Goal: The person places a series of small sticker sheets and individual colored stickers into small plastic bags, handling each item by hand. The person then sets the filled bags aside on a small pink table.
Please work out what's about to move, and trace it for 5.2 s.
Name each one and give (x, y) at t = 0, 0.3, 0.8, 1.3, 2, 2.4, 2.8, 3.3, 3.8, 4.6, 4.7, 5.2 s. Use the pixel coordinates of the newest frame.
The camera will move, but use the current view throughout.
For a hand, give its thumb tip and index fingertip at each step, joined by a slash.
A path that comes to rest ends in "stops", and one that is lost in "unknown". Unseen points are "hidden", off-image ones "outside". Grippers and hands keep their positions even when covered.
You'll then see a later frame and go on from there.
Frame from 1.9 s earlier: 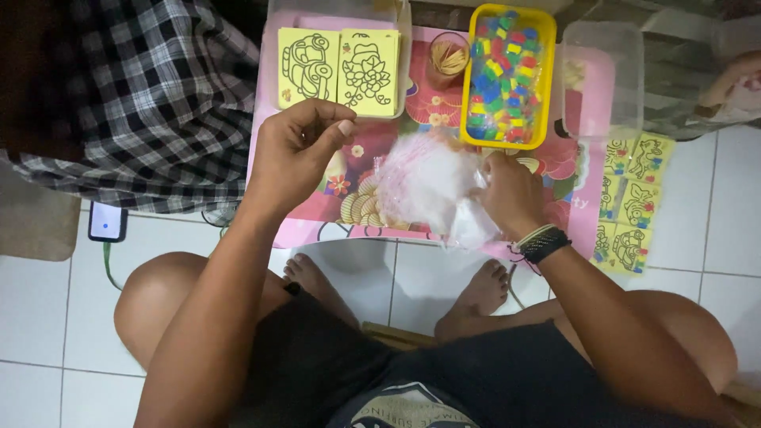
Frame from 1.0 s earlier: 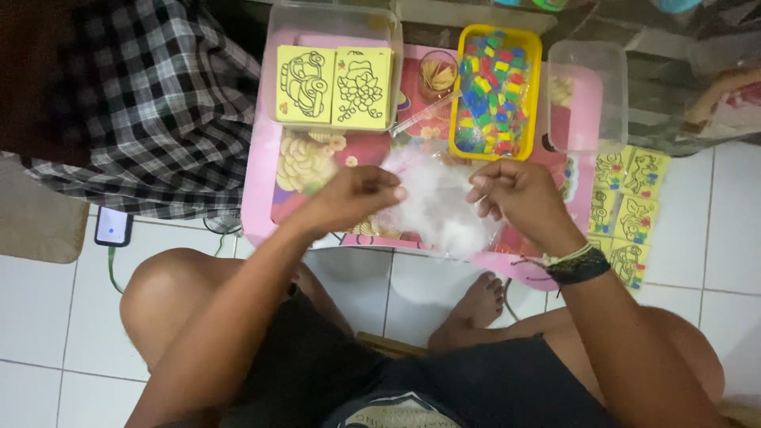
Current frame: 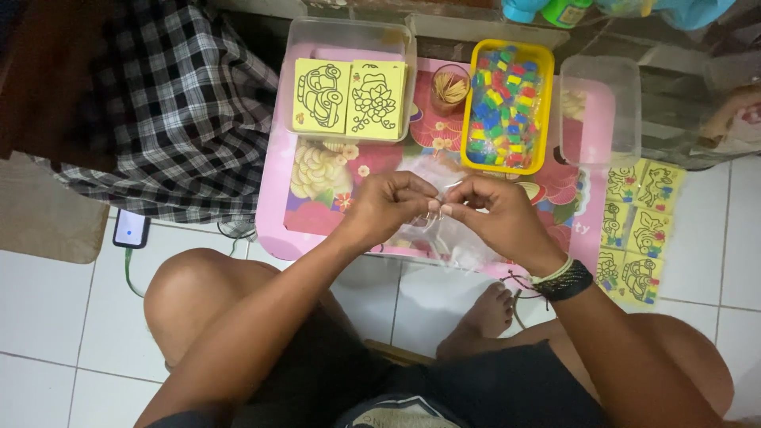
clear plastic bag: (438, 214) (437, 210) (436, 194) (284, 67) (272, 64) (388, 125) (429, 177) (424, 191) (434, 183) (420, 189) (421, 184) (396, 147)
yellow sticker sheet with flower drawing: (376, 101) (376, 101) (376, 101) (360, 98) (369, 93) (491, 79) (495, 117) (498, 141) (457, 171) (422, 199) (421, 197) (389, 165)
left hand: (431, 207)/(435, 193) (437, 213)/(442, 201) (421, 204)/(424, 193) (293, 94)/(286, 81) (284, 92)/(280, 78) (366, 142)/(363, 138) (416, 182)/(417, 175) (425, 189)/(425, 182) (426, 195)/(422, 187) (419, 203)/(418, 194) (413, 198)/(412, 197) (386, 166)/(387, 161)
right hand: (448, 212)/(446, 201) (456, 203)/(454, 197) (463, 193)/(460, 187) (401, 120)/(398, 99) (414, 87)/(420, 72) (541, 101)/(558, 93) (526, 129)/(536, 119) (516, 138)/(510, 125) (477, 153)/(470, 136) (455, 173)/(451, 169) (457, 175)/(453, 168) (506, 138)/(506, 126)

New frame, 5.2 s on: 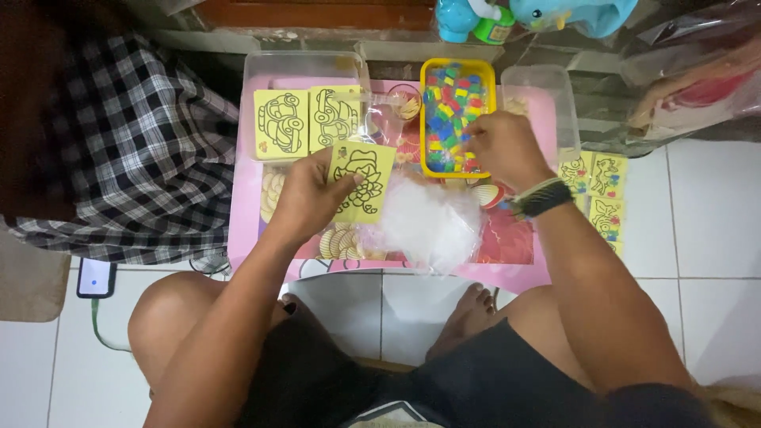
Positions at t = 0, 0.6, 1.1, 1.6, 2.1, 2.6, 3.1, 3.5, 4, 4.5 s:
clear plastic bag: (366, 164) (359, 164) (356, 164) (383, 173) (396, 189) (399, 195) (398, 203) (386, 185) (337, 151) (332, 145)
yellow sticker sheet with flower drawing: (360, 182) (354, 184) (350, 183) (379, 186) (391, 204) (395, 205) (395, 213) (383, 193) (335, 160) (332, 152)
strip of small colored stickers: hidden (459, 146) (457, 139) (456, 151) (418, 167) (427, 178) (422, 196) (388, 186) (337, 148) (335, 143)
left hand: (358, 183)/(359, 178) (352, 184)/(352, 177) (348, 184)/(347, 176) (373, 190)/(371, 182) (388, 209)/(388, 203) (386, 215)/(390, 199) (386, 221)/(394, 206) (379, 200)/(366, 197) (325, 164)/(323, 151) (324, 159)/(326, 140)
right hand: (468, 145)/(467, 134) (457, 151)/(461, 134) (465, 133)/(462, 128) (460, 162)/(462, 140) (433, 172)/(426, 165) (446, 179)/(442, 187) (432, 194)/(422, 190) (449, 159)/(443, 155) (416, 108)/(414, 101) (418, 101)/(417, 102)

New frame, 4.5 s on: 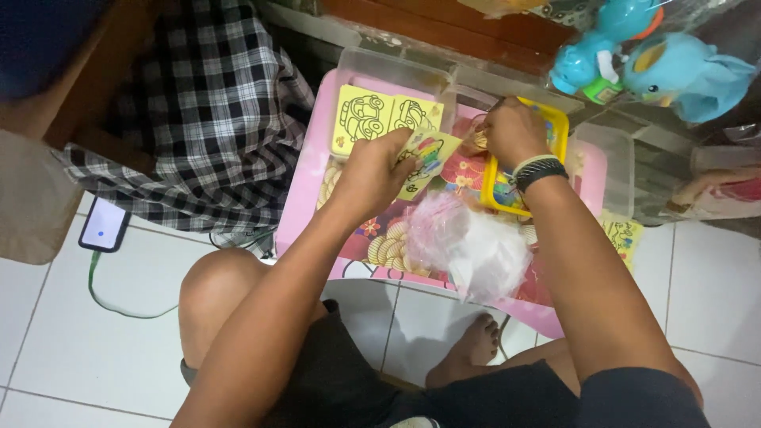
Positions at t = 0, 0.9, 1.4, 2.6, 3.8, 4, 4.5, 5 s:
clear plastic bag: (426, 155) (431, 154) (452, 175) (477, 222) (485, 216) (480, 213) (491, 200) (475, 198)
yellow sticker sheet with flower drawing: (423, 162) (427, 161) (446, 185) (466, 229) (483, 223) (477, 220) (488, 220) (472, 210)
strip of small colored stickers: (429, 153) (432, 154) (452, 184) (477, 232) (479, 238) (474, 235) (472, 243) (460, 234)
wooden toothpick: (478, 131) (497, 127) (516, 207) (499, 210) hidden hidden hidden hidden
left hand: (414, 167)/(420, 148) (417, 166)/(422, 152) (436, 189)/(430, 185) (461, 235)/(465, 224) (472, 204)/(479, 200) (465, 192)/(473, 198) (476, 199)/(488, 155) (460, 193)/(475, 169)
right hand: (491, 129)/(488, 130) (508, 124)/(503, 122) (540, 210)/(549, 203) (506, 212)/(507, 215) (517, 212)/(537, 191) (512, 205)/(524, 172) (520, 180)/(516, 187) (503, 203)/(514, 171)

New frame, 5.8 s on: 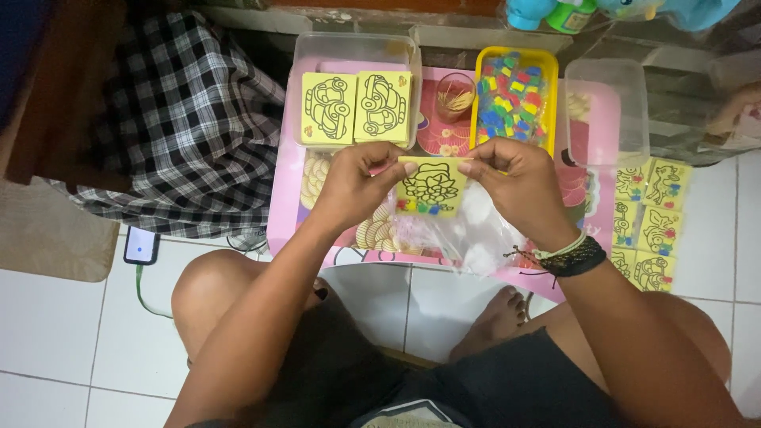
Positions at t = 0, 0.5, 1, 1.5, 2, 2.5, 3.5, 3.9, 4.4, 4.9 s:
clear plastic bag: (429, 185) (431, 179) (448, 163) (713, 242) (578, 258) (546, 213) (732, 211) hidden hidden hidden
yellow sticker sheet with flower drawing: (429, 185) (431, 179) (448, 163) (713, 242) (578, 258) (546, 213) (732, 211) hidden hidden hidden
strip of small colored stickers: (420, 207) (424, 208) (449, 199) (702, 265) (579, 276) hidden hidden hidden hidden hidden
left hand: (412, 169)/(412, 165) (405, 157)/(404, 157) (419, 160)/(409, 161) (369, 160)/(373, 152) (357, 159)/(360, 154) (344, 162)/(346, 154) unknown
right hand: (467, 166)/(467, 161) (453, 170)/(458, 161) (481, 162)/(492, 156) (748, 255)/(758, 253) (597, 266)/(602, 263) (567, 215)/(569, 214) (747, 125)/outside (526, 168)/(527, 161) (470, 224)/(494, 201) (473, 224)/(497, 208)

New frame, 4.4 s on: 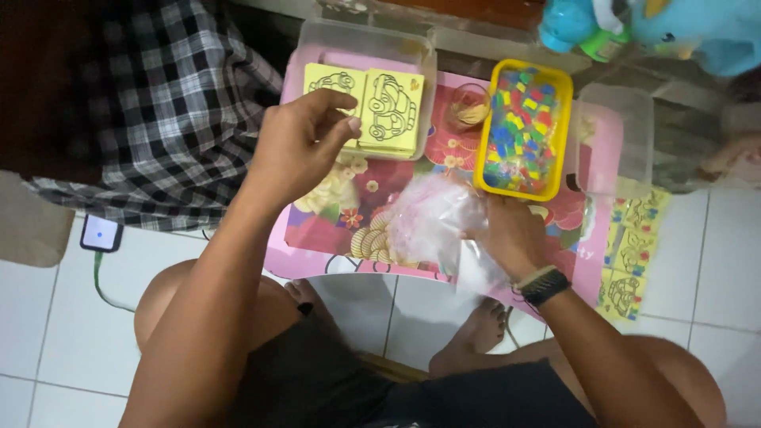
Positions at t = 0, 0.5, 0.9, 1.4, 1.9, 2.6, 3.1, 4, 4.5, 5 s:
clear plastic bag: (476, 244) (473, 247) (477, 232) (445, 209) (450, 231) (440, 239) (439, 253) (432, 215) (312, 50) (296, 16)
left hand: (353, 126)/(354, 107) (352, 128)/(358, 108) (359, 143)/(363, 125) (459, 182)/(462, 165) (447, 212)/(452, 196) (441, 221)/(448, 210) (463, 223)/(493, 223) (419, 191)/(422, 187) (316, 92)/(306, 74) (299, 76)/(297, 58)
right hand: (465, 231)/(489, 209) (468, 231)/(491, 216) (508, 217)/(502, 215) (465, 198)/(468, 189) (464, 218)/(489, 161) (468, 234)/(470, 230) (500, 227)/(487, 226) (479, 178)/(477, 169) (397, 131)/(414, 74) (397, 119)/(410, 74)

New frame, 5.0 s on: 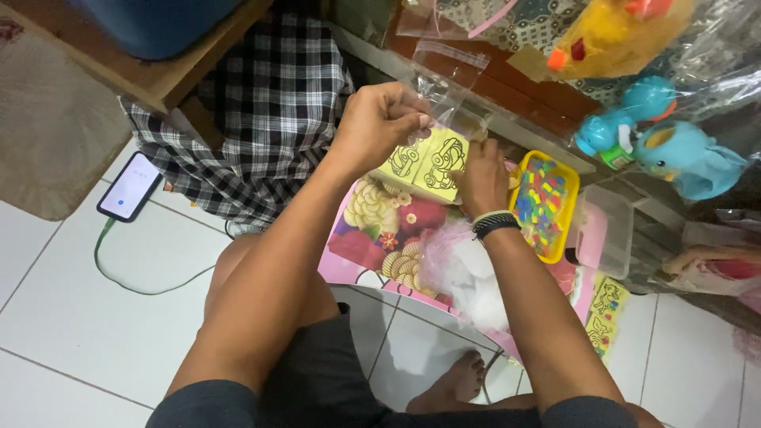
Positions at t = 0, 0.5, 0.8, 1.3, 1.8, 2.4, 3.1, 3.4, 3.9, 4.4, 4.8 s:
clear plastic bag: (442, 83) (450, 101) (456, 163) (488, 246) (493, 272) (487, 265) (489, 254) (489, 216) (490, 208) (485, 241) (481, 245)
yellow sticker sheet with car drawing: (444, 163) (463, 168) (546, 208) (578, 231) (554, 249) (494, 268) (489, 260) (476, 230) (483, 224) (486, 247) (484, 249)
strip of small colored stickers: hidden hidden hidden hidden hidden hidden hidden (545, 239) (587, 234) (532, 254) (521, 260)
left hand: (426, 123)/(428, 110) (434, 136)/(438, 125) (450, 174)/(457, 169) (486, 253)/(495, 244) (495, 267)/(501, 255) (495, 264)/(488, 259) (473, 262)/(476, 256) (461, 229)/(467, 224) (468, 221)/(475, 214) (471, 246)/(478, 238) (470, 250)/(477, 242)
right hand: (452, 177)/(473, 147) (484, 175)/(493, 161) (588, 221)/(592, 209) (598, 249)/(598, 249) (575, 250)/(573, 245) (511, 274)/(517, 257) (570, 233)/(570, 224) (540, 246)/(552, 236) (595, 237)/(596, 230) (542, 263)/(531, 262) (530, 265)/(524, 255)

